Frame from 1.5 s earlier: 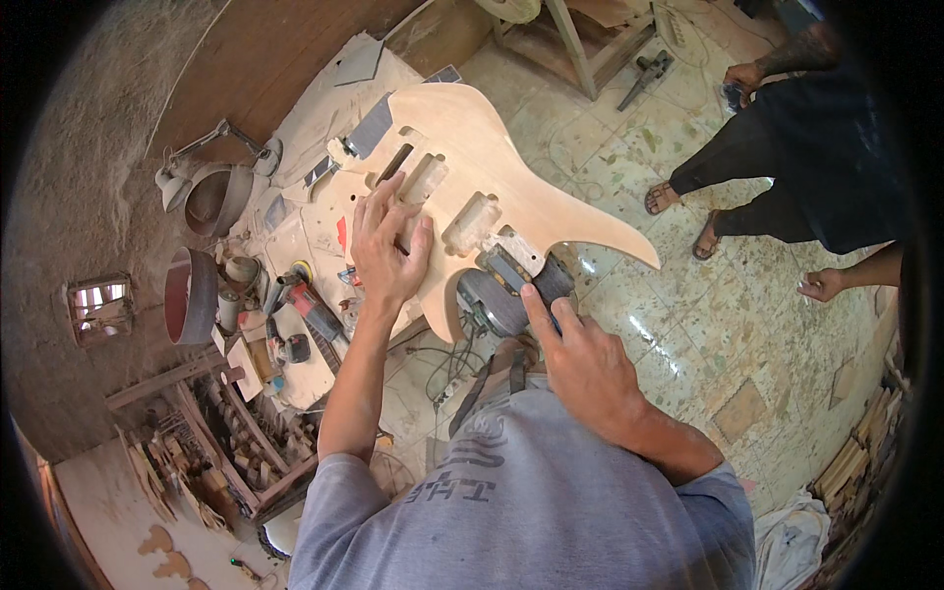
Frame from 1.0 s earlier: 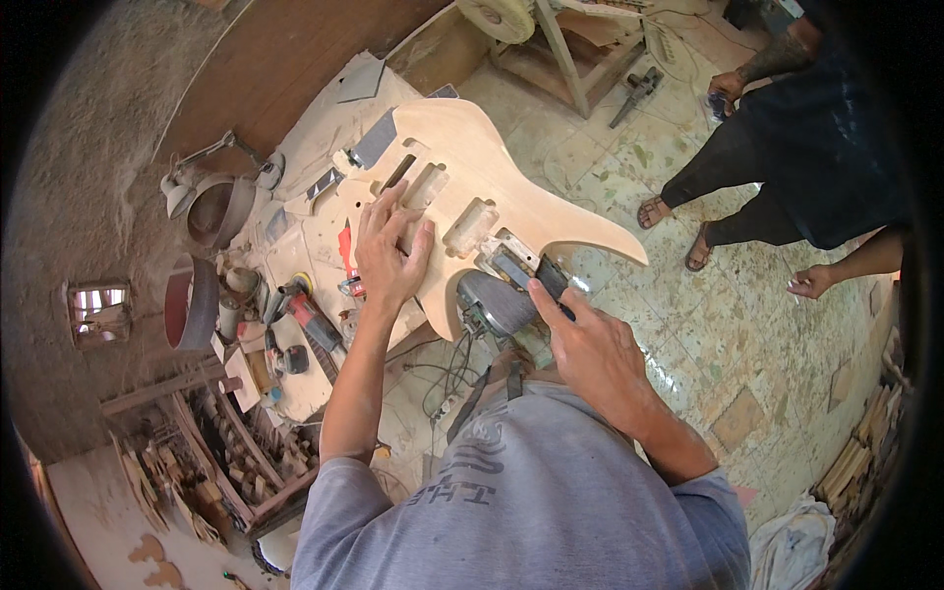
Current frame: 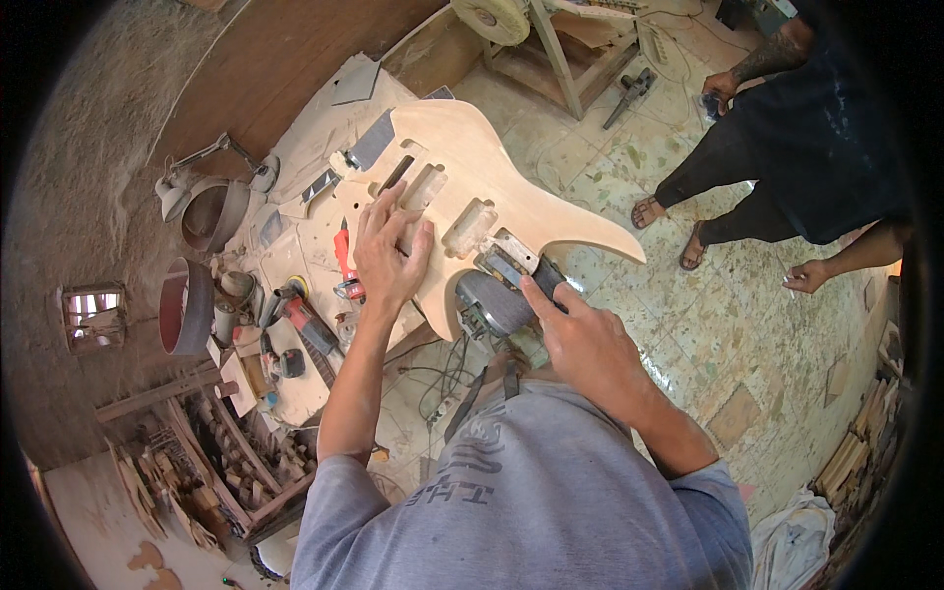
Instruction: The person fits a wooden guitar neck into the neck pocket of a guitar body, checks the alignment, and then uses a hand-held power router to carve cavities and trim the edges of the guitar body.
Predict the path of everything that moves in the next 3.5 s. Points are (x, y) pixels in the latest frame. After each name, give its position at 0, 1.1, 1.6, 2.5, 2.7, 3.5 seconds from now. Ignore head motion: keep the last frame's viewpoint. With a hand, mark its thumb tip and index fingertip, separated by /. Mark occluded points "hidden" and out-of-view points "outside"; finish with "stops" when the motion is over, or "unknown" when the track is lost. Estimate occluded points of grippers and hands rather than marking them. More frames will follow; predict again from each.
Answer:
blue-handled chisel: (528, 288) (527, 279) (525, 280) (582, 296) (607, 313) (583, 345)
pale wooden guitar body: (474, 199) (473, 199) (473, 199) (460, 195) (456, 198) (454, 178)
left hand: (425, 228)/(417, 217) (430, 227)/(418, 216) (434, 227)/(420, 215) (463, 256)/(461, 230) (472, 279)/(475, 263) (499, 259)/(497, 251)
right hand: (551, 329)/(533, 284) (556, 325)/(536, 275) (555, 321)/(537, 272) (583, 332)/(580, 276) (608, 345)/(607, 292) (583, 367)/(594, 313)

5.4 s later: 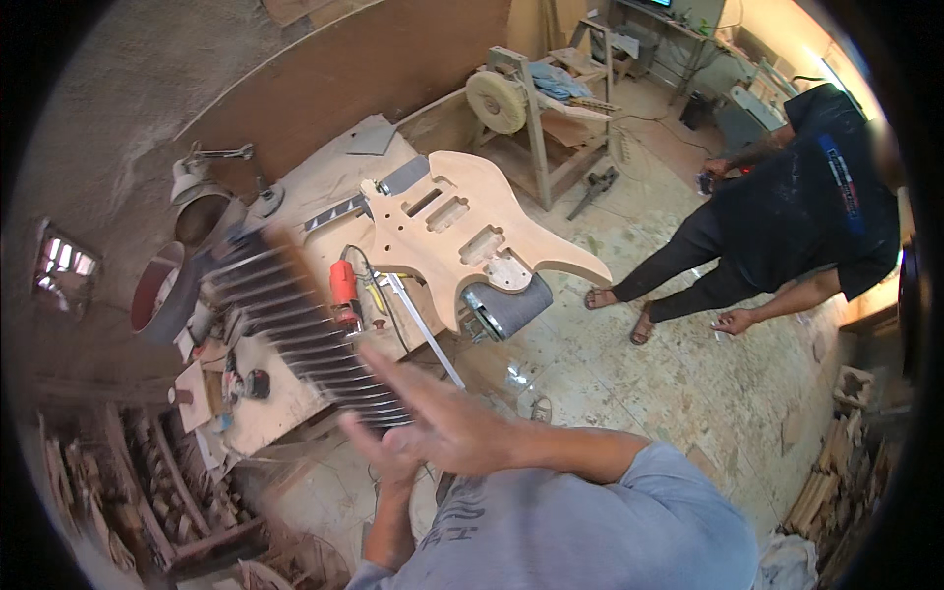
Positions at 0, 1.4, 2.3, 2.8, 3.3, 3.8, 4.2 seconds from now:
guitar neck with dark fretted fingerboard: (325, 361) (557, 327) (550, 337) (535, 334) (518, 347) (499, 356) (507, 382)
left hand: (415, 405)/(368, 395) (489, 253)/(491, 246) (483, 284)/(488, 255) (504, 305)/(479, 264) (487, 301)/(470, 262) (478, 294)/(459, 262) (471, 289)/(456, 260)
right hand: (386, 428)/(378, 349) (557, 348)/(578, 349) (541, 339)/(567, 346) (538, 342)/(560, 347) (537, 332)/(536, 353) (528, 333)/(523, 352) (514, 326)/(514, 350)

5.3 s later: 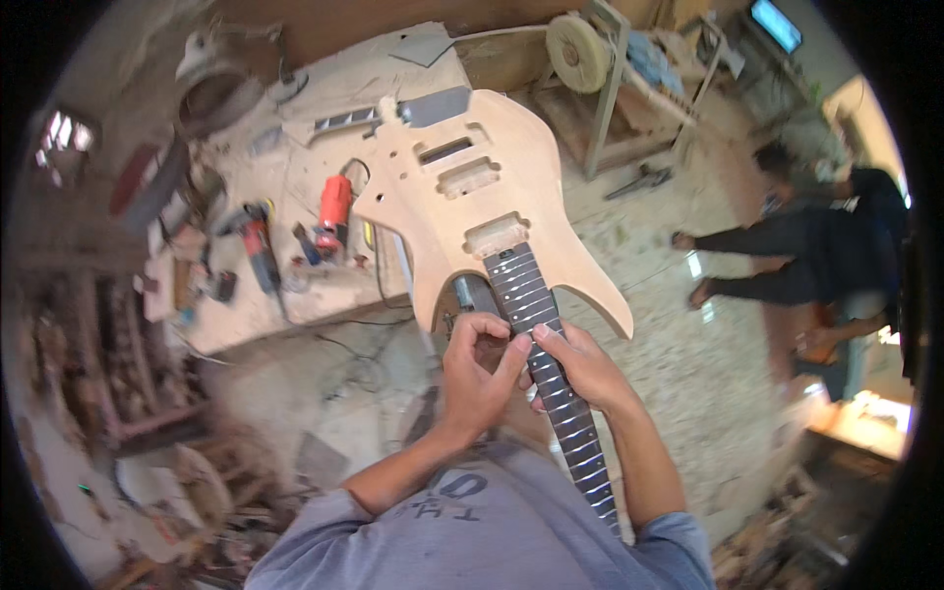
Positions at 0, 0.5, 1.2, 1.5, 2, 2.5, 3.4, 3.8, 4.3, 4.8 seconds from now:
guitar neck with dark fretted fingerboard: (561, 391) (586, 402) (603, 406) (602, 419) (593, 416) (578, 404) (530, 425) stops
left hand: (527, 342)/(506, 329) (565, 346)/(545, 288) (571, 318)/(560, 281) (568, 322)/(563, 282) (567, 325)/(560, 287) (535, 294)/(530, 262) (476, 294)/(476, 245) (470, 315)/(467, 262) (461, 331)/(466, 267) (455, 339)/(457, 272)
right hand: (540, 325)/(526, 340) (594, 299)/(583, 330) (623, 297)/(611, 315) (627, 298)/(629, 298) (631, 304)/(625, 316) (543, 283)/(536, 316) (563, 451)/(518, 441) (567, 468)/(502, 463) (580, 473)/(505, 480) (577, 469)/(518, 481)

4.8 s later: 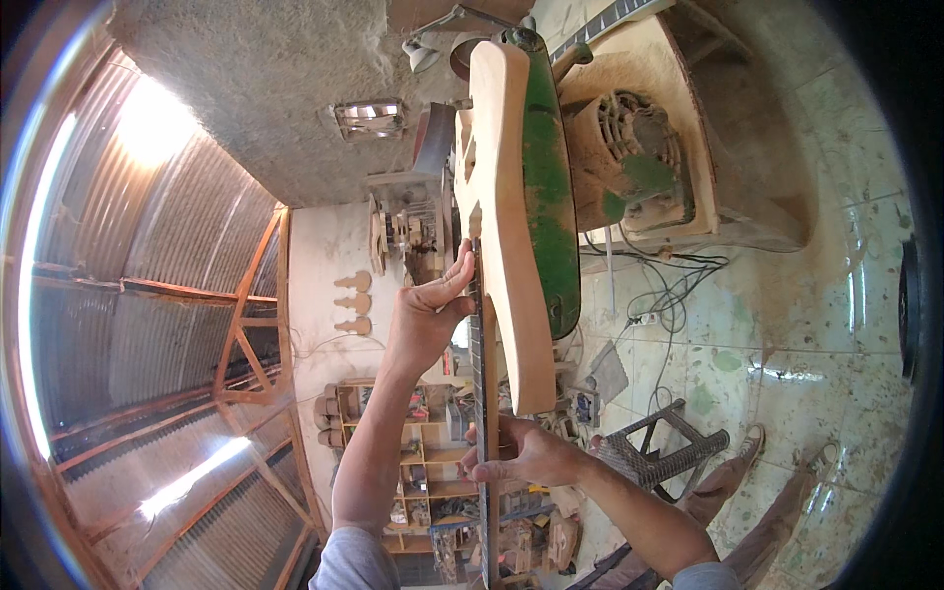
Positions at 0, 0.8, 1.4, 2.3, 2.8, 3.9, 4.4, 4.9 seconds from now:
guitar neck with dark fretted fingerboard: (485, 406) (489, 411) (500, 416) (523, 432) (552, 420) (540, 429) (531, 421) (525, 421)
left hand: (465, 305)/(472, 251) (473, 301)/(481, 249) (491, 288)/(499, 242) (520, 268)/(513, 224) (536, 252)/(523, 211) (522, 257)/(516, 212) (517, 258)/(512, 217) (514, 253)/(509, 220)
right hand: (474, 473)/(470, 440) (482, 464)/(476, 437) (494, 452)/(490, 426) (509, 430)/(515, 417) (517, 432)/(537, 410) (505, 440)/(527, 406) (499, 435)/(521, 408) (496, 439)/(515, 411)

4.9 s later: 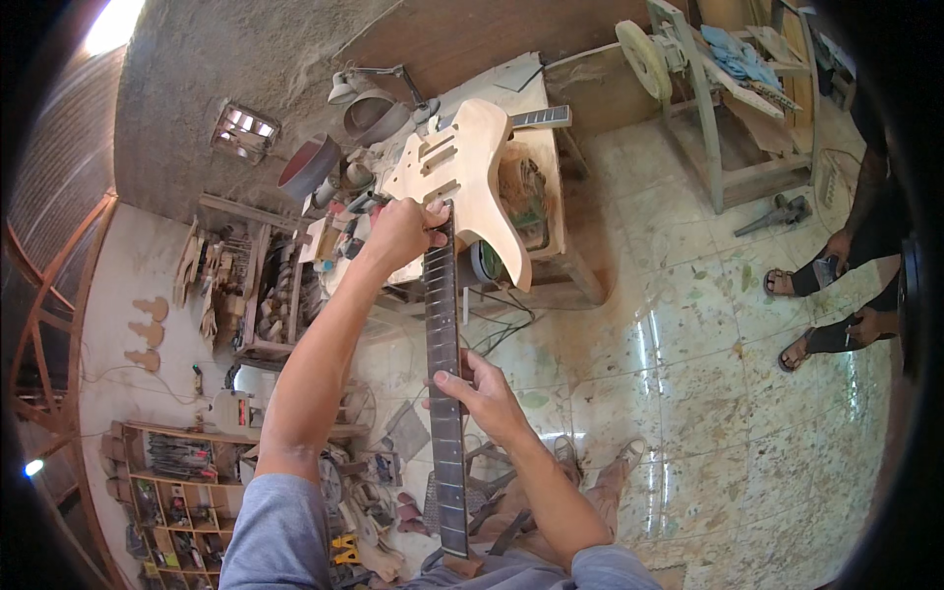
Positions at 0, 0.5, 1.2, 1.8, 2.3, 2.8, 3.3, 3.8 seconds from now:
guitar neck with dark fretted fingerboard: (444, 372) (445, 376) (460, 373) (332, 334) (359, 303) (381, 279) (377, 270) (334, 263)
orange hand-held router: (421, 207) (421, 207) (421, 207) (421, 207) (421, 207) (421, 203) (316, 238) (218, 339)
left hand: (442, 235)/(443, 212) (444, 226)/(443, 213) (478, 248)/(466, 219) (418, 384)/(422, 371) (376, 328)/(373, 338) (396, 301)/(384, 306) (391, 283)/(381, 279) (365, 254)/(355, 247)
right hand: (438, 374)/(436, 362) (440, 376)/(436, 366) (509, 369)/(518, 343) (353, 362)/(363, 342) (450, 208)/(467, 214) (442, 216)/(453, 215) (353, 263)/(377, 233) (294, 342)/(325, 329)

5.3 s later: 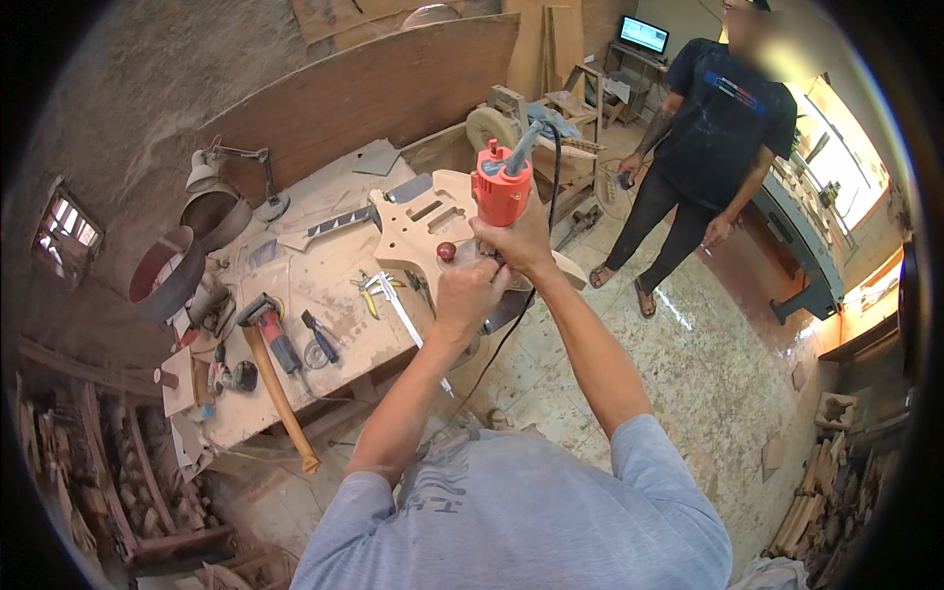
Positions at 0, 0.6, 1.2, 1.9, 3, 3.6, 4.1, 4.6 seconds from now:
left hand: (506, 273)/(492, 279) (465, 279)/(452, 246) (474, 291)/(456, 243) (532, 291)/(475, 224) (494, 139)/(500, 141) (459, 268)/(455, 239) stops

